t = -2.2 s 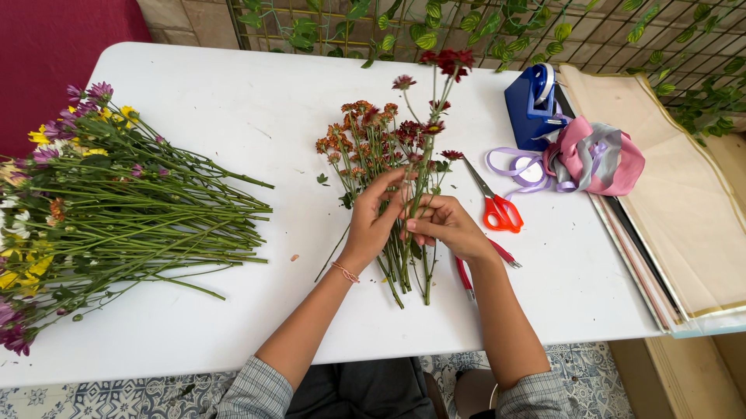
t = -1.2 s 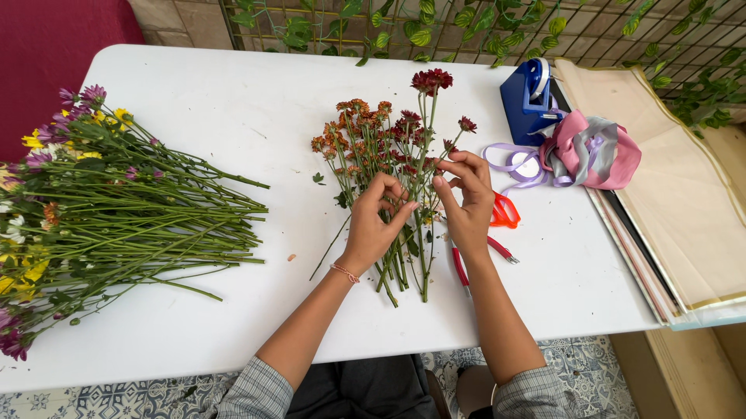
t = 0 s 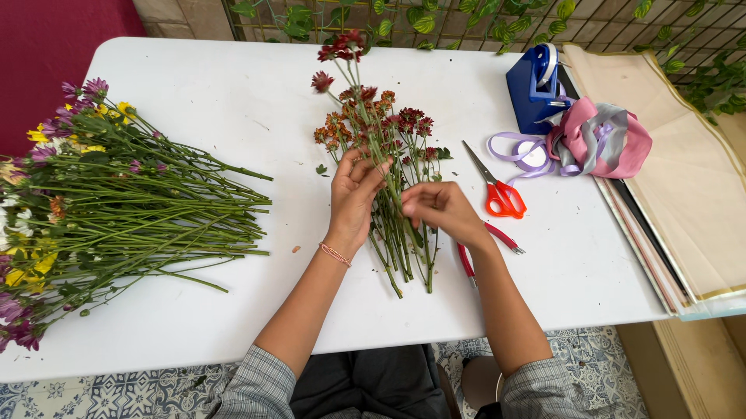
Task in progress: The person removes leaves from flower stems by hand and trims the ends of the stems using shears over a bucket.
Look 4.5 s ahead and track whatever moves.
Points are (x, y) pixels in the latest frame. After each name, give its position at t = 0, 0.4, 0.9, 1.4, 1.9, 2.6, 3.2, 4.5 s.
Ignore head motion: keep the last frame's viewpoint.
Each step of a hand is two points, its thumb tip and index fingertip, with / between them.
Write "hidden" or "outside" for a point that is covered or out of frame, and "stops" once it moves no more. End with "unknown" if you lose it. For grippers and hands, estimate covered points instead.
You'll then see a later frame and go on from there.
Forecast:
dark red chrysanthemum stem: (373, 130) (377, 124) (392, 166) (400, 167) (379, 159) (372, 143) (393, 103) (371, 110)
left hand: (386, 167)/(371, 149) (379, 168)/(363, 126) (399, 172)/(403, 155) (405, 176)/(406, 157) (390, 165)/(394, 171) (368, 151)/(366, 137) (397, 170)/(388, 144) (371, 171)/(372, 150)
right hand: (405, 211)/(400, 202) (422, 188)/(427, 173) (437, 176)/(438, 170) (438, 178)/(437, 172) (437, 181)/(433, 163) (428, 175)/(428, 158) (418, 175)/(406, 169) (454, 192)/(455, 186)

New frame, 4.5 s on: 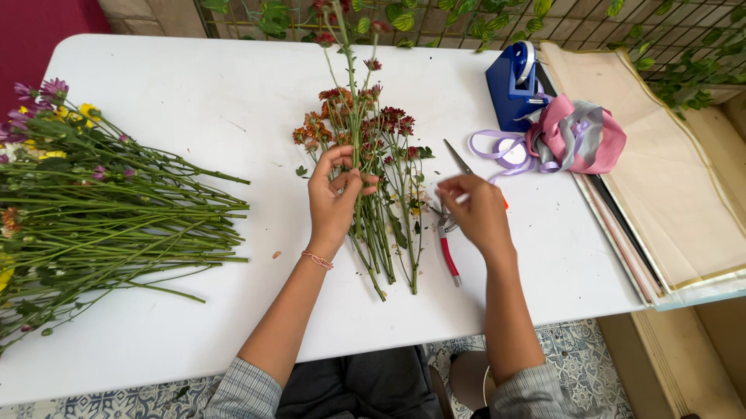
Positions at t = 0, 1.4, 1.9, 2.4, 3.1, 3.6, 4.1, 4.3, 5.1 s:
dark red chrysanthemum stem: (353, 111) (405, 105) (403, 110) (378, 104) (387, 112) (400, 114) (397, 134) stops
red-handled pruning shears: (450, 235) (414, 185) (417, 189) (441, 191) (447, 178) (437, 162) stops
left hand: (355, 173)/(355, 151) (369, 173)/(373, 163) (369, 173)/(372, 164) (360, 167)/(361, 157) (373, 172)/(383, 159) (378, 176)/(386, 165) (376, 176)/(382, 166) stops
right hand: (439, 192)/(440, 186) (415, 212)/(428, 169) (420, 212)/(427, 177) (435, 214)/(435, 179) (436, 200)/(445, 160) (429, 176)/(450, 137) (435, 177)/(450, 140) (436, 179)/(453, 142) (429, 183)/(447, 146)

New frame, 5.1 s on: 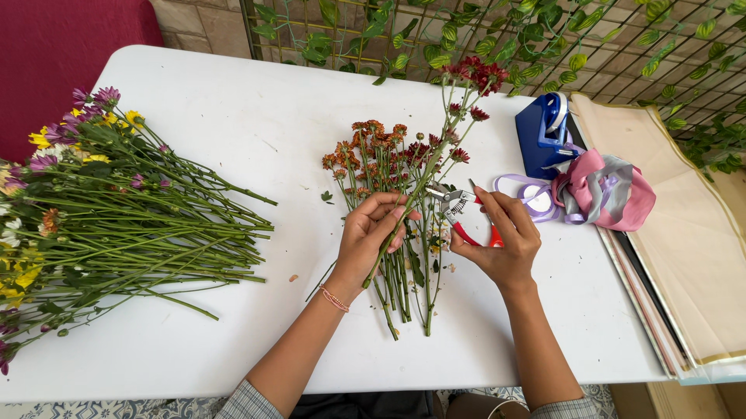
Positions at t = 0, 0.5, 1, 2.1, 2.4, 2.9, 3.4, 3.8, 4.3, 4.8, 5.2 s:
dark red chrysanthemum stem: (425, 173) (426, 174) (425, 175) (423, 175) (422, 177) (420, 179) (423, 180) (424, 179) (426, 178) (415, 171) (401, 163)
red-handled pruning shears: (463, 209) (462, 208) (461, 208) (459, 208) (458, 208) (457, 211) (459, 215) (461, 212) (458, 212) (478, 215) (458, 222)
right hand: (453, 223)/(477, 190) (451, 223)/(475, 190) (452, 224)/(479, 190) (456, 218)/(478, 192) (456, 217)/(478, 191) (457, 221)/(475, 196) (450, 227)/(476, 198) (450, 225)/(480, 195) (453, 223)/(475, 198) (453, 230)/(492, 199) (445, 248)/(465, 207)

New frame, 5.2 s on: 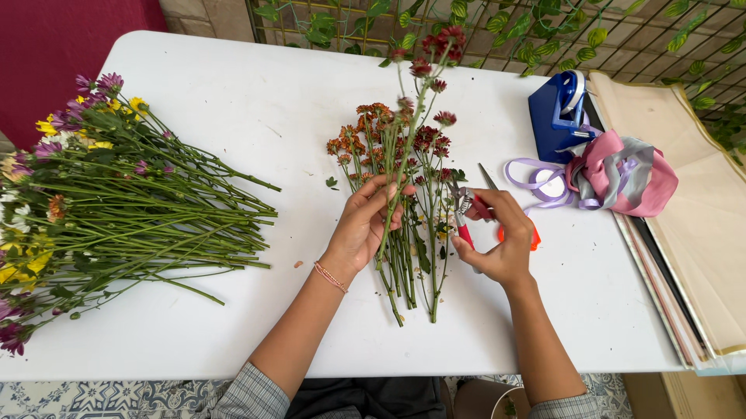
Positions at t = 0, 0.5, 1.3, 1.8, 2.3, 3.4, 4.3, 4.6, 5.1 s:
dark red chrysanthemum stem: (407, 149) (432, 153) (453, 175) (450, 173) (445, 175) (442, 180) (434, 184) (432, 182) (424, 172)
red-handled pruning shears: (465, 209) (487, 191) (491, 188) (487, 187) (486, 187) (495, 184) stops
left hand: (394, 189)/(404, 178) (401, 202)/(416, 194) (415, 219)/(427, 215) (412, 215)/(426, 210) (408, 213)/(422, 207) (401, 213)/(412, 206) (393, 210)/(402, 204) (391, 210)/(400, 203) (386, 203)/(394, 196)
right hand: (451, 236)/(473, 194) (470, 211)/(501, 180) (477, 203)/(509, 175) (477, 202)/(502, 179) (479, 203)/(502, 180) (481, 204)/(512, 177) (482, 205)/(507, 184) (484, 205)/(507, 184) (477, 213)/(506, 180)

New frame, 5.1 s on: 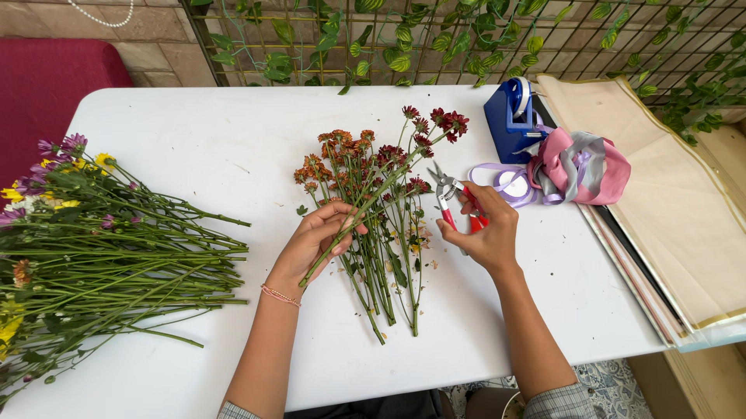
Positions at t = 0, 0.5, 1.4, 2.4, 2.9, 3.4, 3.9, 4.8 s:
dark red chrysanthemum stem: (382, 189) (392, 199) (390, 200) (400, 200) (372, 194) (388, 199) (390, 203) (377, 189)
red-handled pruning shears: (452, 196) (452, 196) (455, 197) (452, 201) (447, 204) (443, 203) (442, 207) (414, 225)
left hand: (350, 223)/(357, 215) (357, 230)/(365, 222) (360, 229)/(364, 221) (363, 234)/(369, 225) (349, 222)/(357, 215) (358, 228)/(367, 223) (359, 229)/(366, 223) (354, 223)/(371, 214)
right hand: (439, 220)/(461, 186) (442, 217)/(465, 189) (445, 221)/(468, 192) (443, 222)/(465, 196) (440, 228)/(459, 196) (439, 228)/(457, 196) (439, 229)/(453, 202) (420, 253)/(428, 214)

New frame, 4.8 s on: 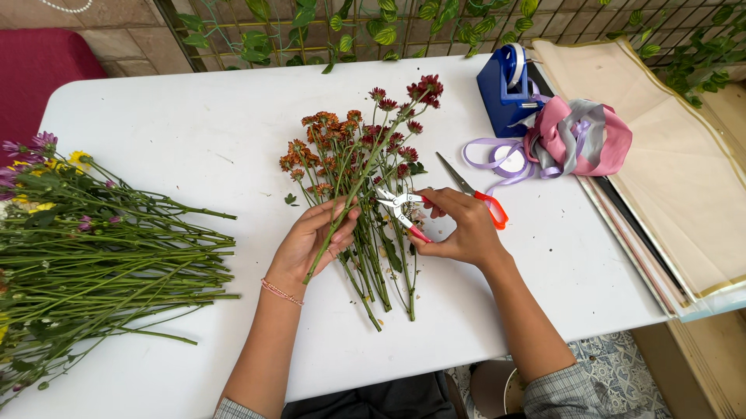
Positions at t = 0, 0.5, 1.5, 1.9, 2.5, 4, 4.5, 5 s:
dark red chrysanthemum stem: (365, 172) (383, 169) (354, 144) (323, 139) (303, 139) (269, 144) (252, 151) (256, 147)
red-handled pruning shears: (406, 208) (410, 204) (416, 197) (401, 208) (385, 223) stops
left hand: (344, 209)/(361, 199) (366, 219)/(381, 210) (346, 198)/(355, 184) (341, 191)/(334, 178) (330, 189)/(319, 179) (332, 188)/(320, 174) (334, 190)/(320, 186) (334, 190)/(320, 185)
right hand: (413, 237)/(419, 196) (405, 226)/(417, 188) (409, 222)/(425, 181) (402, 237)/(408, 195) (391, 249)/(393, 206) (393, 243)/(399, 206) stops

